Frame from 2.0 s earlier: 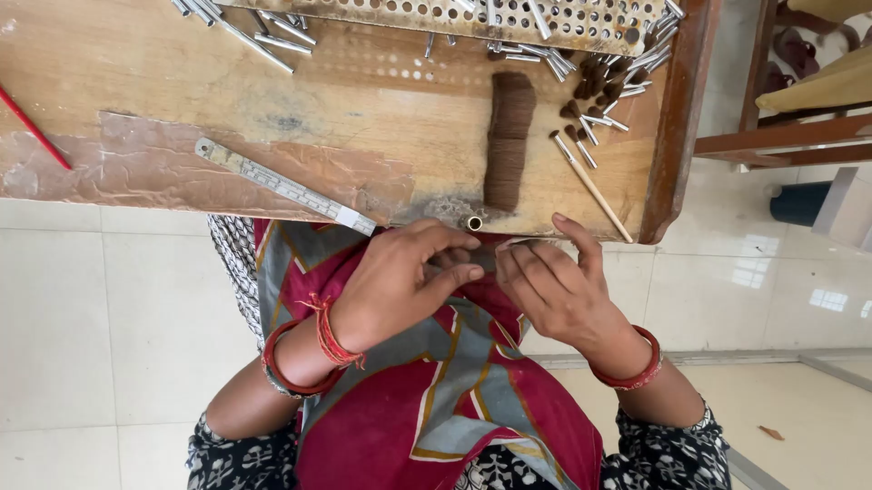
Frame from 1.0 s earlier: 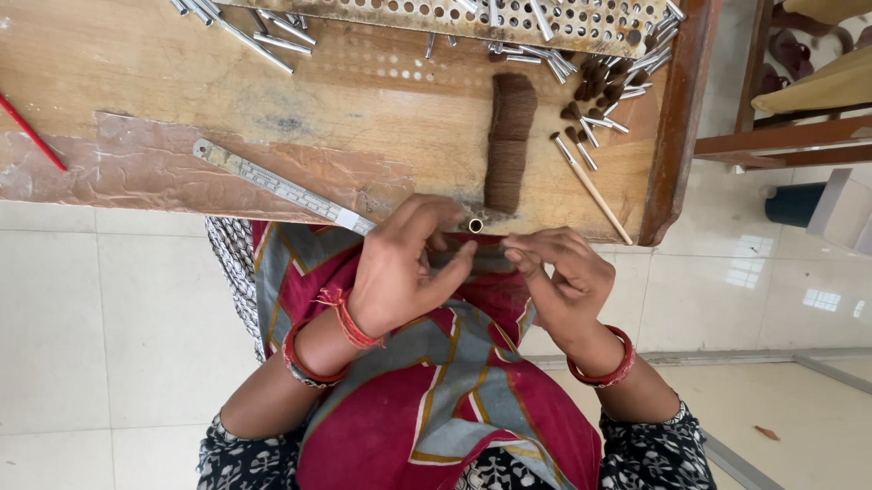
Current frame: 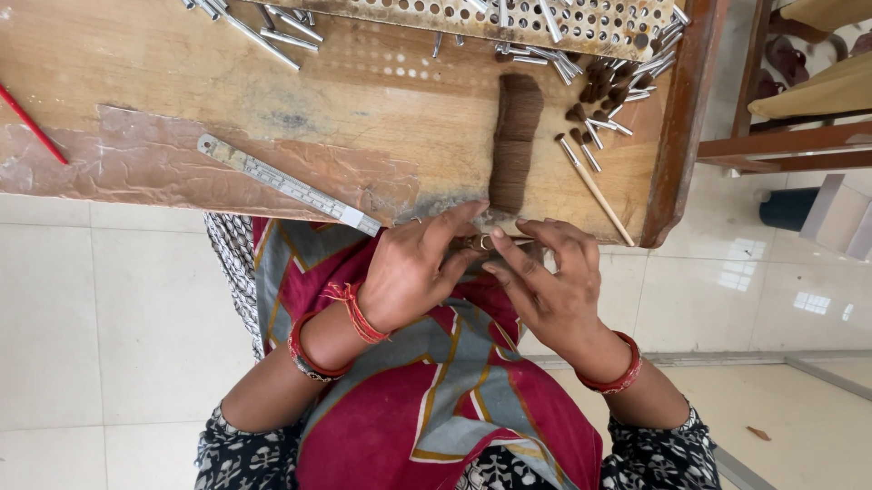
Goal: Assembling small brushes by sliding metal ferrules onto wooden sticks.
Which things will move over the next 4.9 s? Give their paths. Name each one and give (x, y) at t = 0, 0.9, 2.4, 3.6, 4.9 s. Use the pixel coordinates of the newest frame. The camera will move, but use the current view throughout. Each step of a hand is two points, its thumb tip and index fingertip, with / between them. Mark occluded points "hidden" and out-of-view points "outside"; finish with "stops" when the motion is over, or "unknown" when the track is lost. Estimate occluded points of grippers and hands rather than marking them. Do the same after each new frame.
tuft of brown bristles: (485, 242) (484, 232) (480, 228) (473, 275) (489, 274)
left hand: (471, 252)/(476, 198) (474, 249)/(465, 220) (471, 242)/(466, 225) (464, 275)/(465, 276) (231, 66)/(230, 55)
right hand: (491, 267)/(496, 233) (490, 241)/(485, 216) (484, 233)/(482, 220) (502, 279)/(495, 254) (503, 282)/(493, 268)

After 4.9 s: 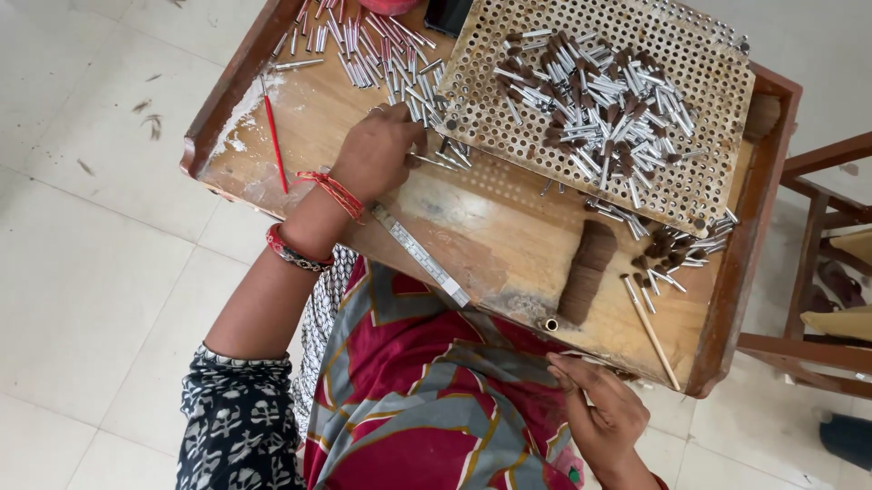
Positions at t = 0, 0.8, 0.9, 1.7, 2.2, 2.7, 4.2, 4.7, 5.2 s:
tuft of brown bristles: (555, 358) (560, 354) (558, 351) (562, 350) (566, 353) (557, 352) (572, 368) (572, 362) (571, 353)
silver metal ferrule: (433, 162) (447, 180) (460, 175) hidden hidden hidden hidden hidden hidden
silver metal ferrule: hidden hidden hidden (446, 186) (471, 188) (549, 350) (554, 354) stops
left hand: (409, 162)/(413, 156) (416, 186)/(425, 180) (424, 190)/(430, 183) (444, 171)/(447, 165) (453, 193)/(461, 181) (538, 334)/(540, 326) (542, 344)/(541, 336) (545, 349)/(543, 339) (541, 342)/(539, 333)
right hand: (565, 370)/(561, 353) (569, 365)/(567, 349) (566, 363)/(567, 347) (572, 361)/(573, 347) (578, 364)/(577, 351) (569, 366)/(577, 357) (553, 368)/(578, 325) (570, 371)/(579, 345) (555, 374)/(581, 344)

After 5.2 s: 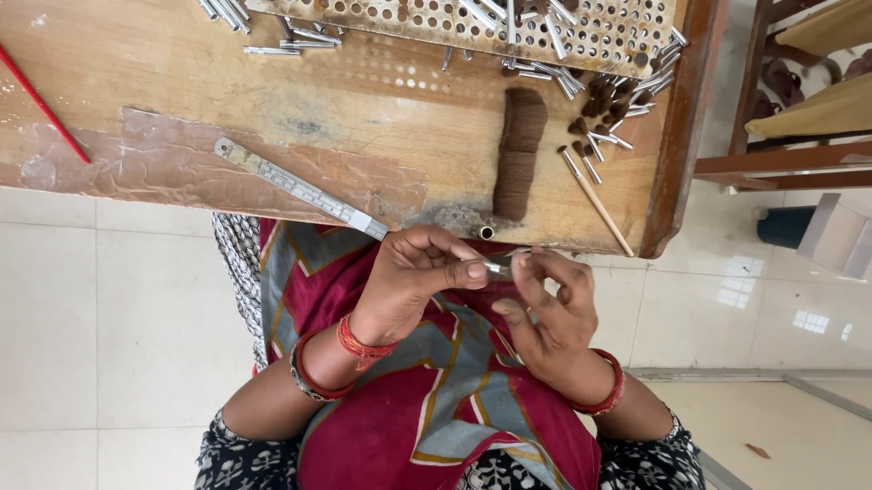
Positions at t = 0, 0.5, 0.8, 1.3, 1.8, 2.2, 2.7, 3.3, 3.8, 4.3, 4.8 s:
wooden-handled brush: (597, 201) (597, 201) (592, 189) (521, 258) (522, 265) (594, 211) (595, 193) stops
tuft of brown bristles: (505, 271) (493, 266) hidden hidden hidden hidden hidden hidden hidden (388, 240) (379, 234)
silver metal ferrule: (490, 268) (477, 256) (461, 227) (454, 211) (467, 224) (471, 222) (489, 249) (495, 259) (476, 264) (401, 251) (388, 241)
left hand: (470, 268)/(467, 257) (480, 272)/(484, 249) (461, 235)/(464, 222) (447, 214)/(449, 205) (465, 233)/(458, 220) (461, 235)/(464, 215) (487, 263)/(484, 251) (492, 276)/(493, 259) (463, 287)/(464, 274) (335, 242)/(331, 217) (330, 245)/(339, 216)
right hand: (494, 297)/(514, 261) (490, 281)/(499, 261) (589, 205)/(603, 176) (523, 266)/(523, 251) (520, 271)/(519, 252) (595, 217)/(598, 202) (499, 257)/(501, 245) (509, 258)/(508, 250) (479, 273)/(486, 265) (413, 265)/(401, 244) (396, 255)/(386, 236)

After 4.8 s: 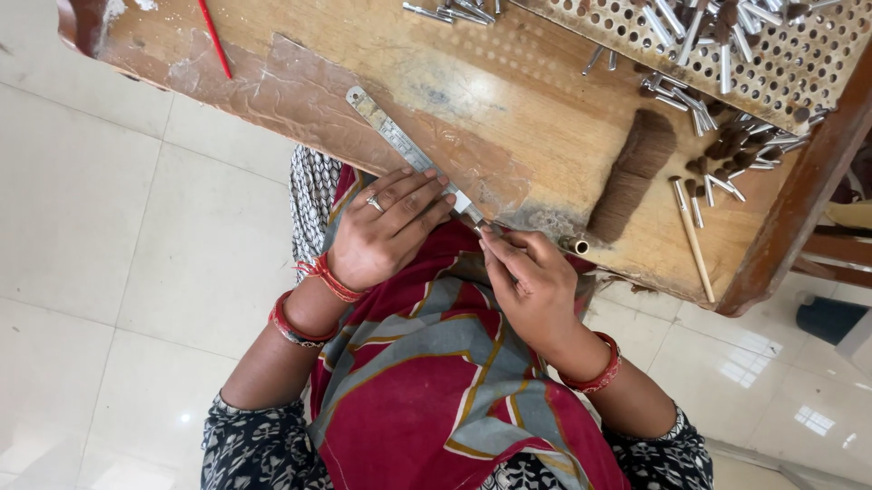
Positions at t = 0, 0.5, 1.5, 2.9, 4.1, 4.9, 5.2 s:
small brass shaping cup: (580, 246) (580, 246) (580, 246) (580, 246) (580, 246) (591, 260) (589, 270)
tuft of brown bristles: (476, 223) (541, 206) (685, 168) stops
silver metal ferrule: (481, 233) (688, 197) stops
tuft of brown bristles: hidden hidden (610, 238) (588, 261) (590, 263) (591, 260) (589, 270)
left hand: (430, 222)/(451, 197) (561, 211)/(568, 192) (600, 228)/(612, 211) (570, 256)/(567, 239) (577, 267)/(585, 227) (571, 263)/(596, 219) (564, 276)/(601, 215)
right hand: (486, 248)/(486, 228) (692, 218)/(705, 201) (609, 260)/(610, 248) (599, 269)/(603, 263) (604, 274)/(609, 261) (581, 286)/(610, 253) (577, 283)/(599, 253)

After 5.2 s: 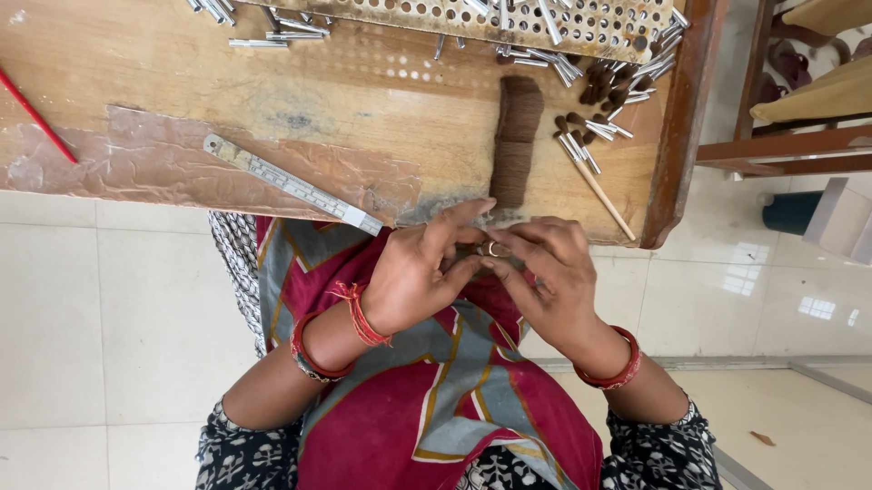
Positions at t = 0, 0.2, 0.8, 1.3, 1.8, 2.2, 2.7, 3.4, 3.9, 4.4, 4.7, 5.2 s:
small brass shaping cup: (493, 249) (488, 234) (494, 235) (487, 229) stops
tuft of brown bristles: (493, 249) (488, 234) (494, 235) (487, 229) (483, 224) (494, 241) (492, 282) (480, 285) (493, 275) (493, 278) (493, 273) (501, 282)
silver metal ferrule: hidden hidden hidden hidden hidden hidden hidden hidden hidden hidden (304, 95) (492, 282)
left hand: (475, 261)/(481, 195) (472, 257)/(471, 182) (490, 250)/(475, 219) (481, 240)/(473, 221) (470, 238)/(471, 220) (483, 266)/(469, 239) (481, 283)/(492, 285) (475, 291)/(475, 294) (312, 116)/(312, 105) unknown
right hand: (490, 264)/(496, 231) (489, 243)/(491, 223) (501, 247)/(494, 219) (494, 242)/(493, 219) (487, 238)/(486, 213) (510, 247)/(507, 237) (504, 285)/(502, 274) (493, 296)/(486, 277) (507, 284)/(498, 272) (502, 286)/(499, 272) (511, 280)/(502, 267) (506, 287)/(511, 278)

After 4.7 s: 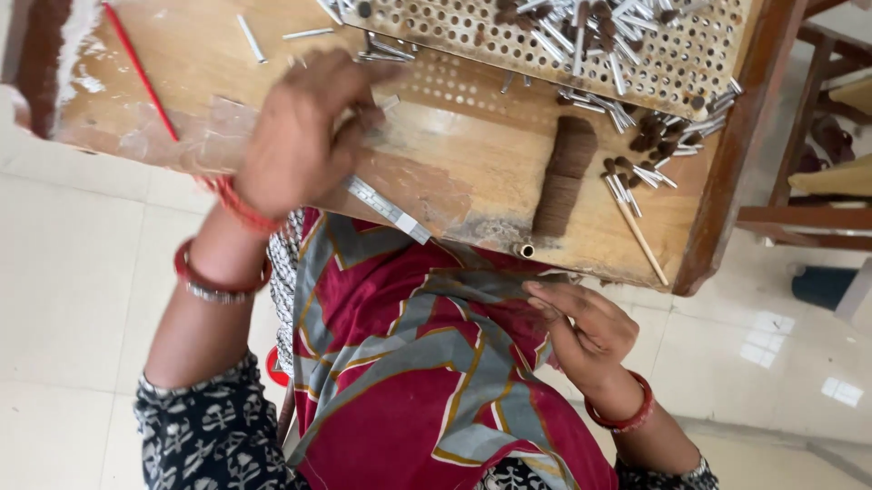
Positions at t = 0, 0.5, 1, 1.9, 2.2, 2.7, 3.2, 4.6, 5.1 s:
wooden-handled brush: (636, 230) (636, 230) (636, 230) (636, 230) (636, 230) (636, 230) (636, 230) (560, 282) (578, 274)
tuft of brown bristles: (529, 289) (536, 298) (531, 302) (536, 296) (548, 307) (545, 300) (545, 291) hidden hidden
silver metal ferrule: (386, 106) (528, 297) (525, 301) (526, 290) (527, 292) (528, 293) (529, 287) (506, 229) (502, 215)
left hand: (365, 113)/(383, 86) (512, 277)/(513, 274) (511, 282)/(513, 279) (509, 280)/(505, 273) (509, 284)/(506, 275) (511, 288)/(511, 278) (507, 283)/(507, 273) (499, 231)/(500, 220) (503, 231)/(506, 213)
right hand: (545, 298)/(539, 284) (540, 304)/(547, 295) (535, 306)/(541, 294) (536, 302)/(536, 279) (527, 311)/(549, 260) (541, 313)/(550, 283) (528, 314)/(550, 281) (565, 292)/(566, 272) (579, 280)/(582, 263)

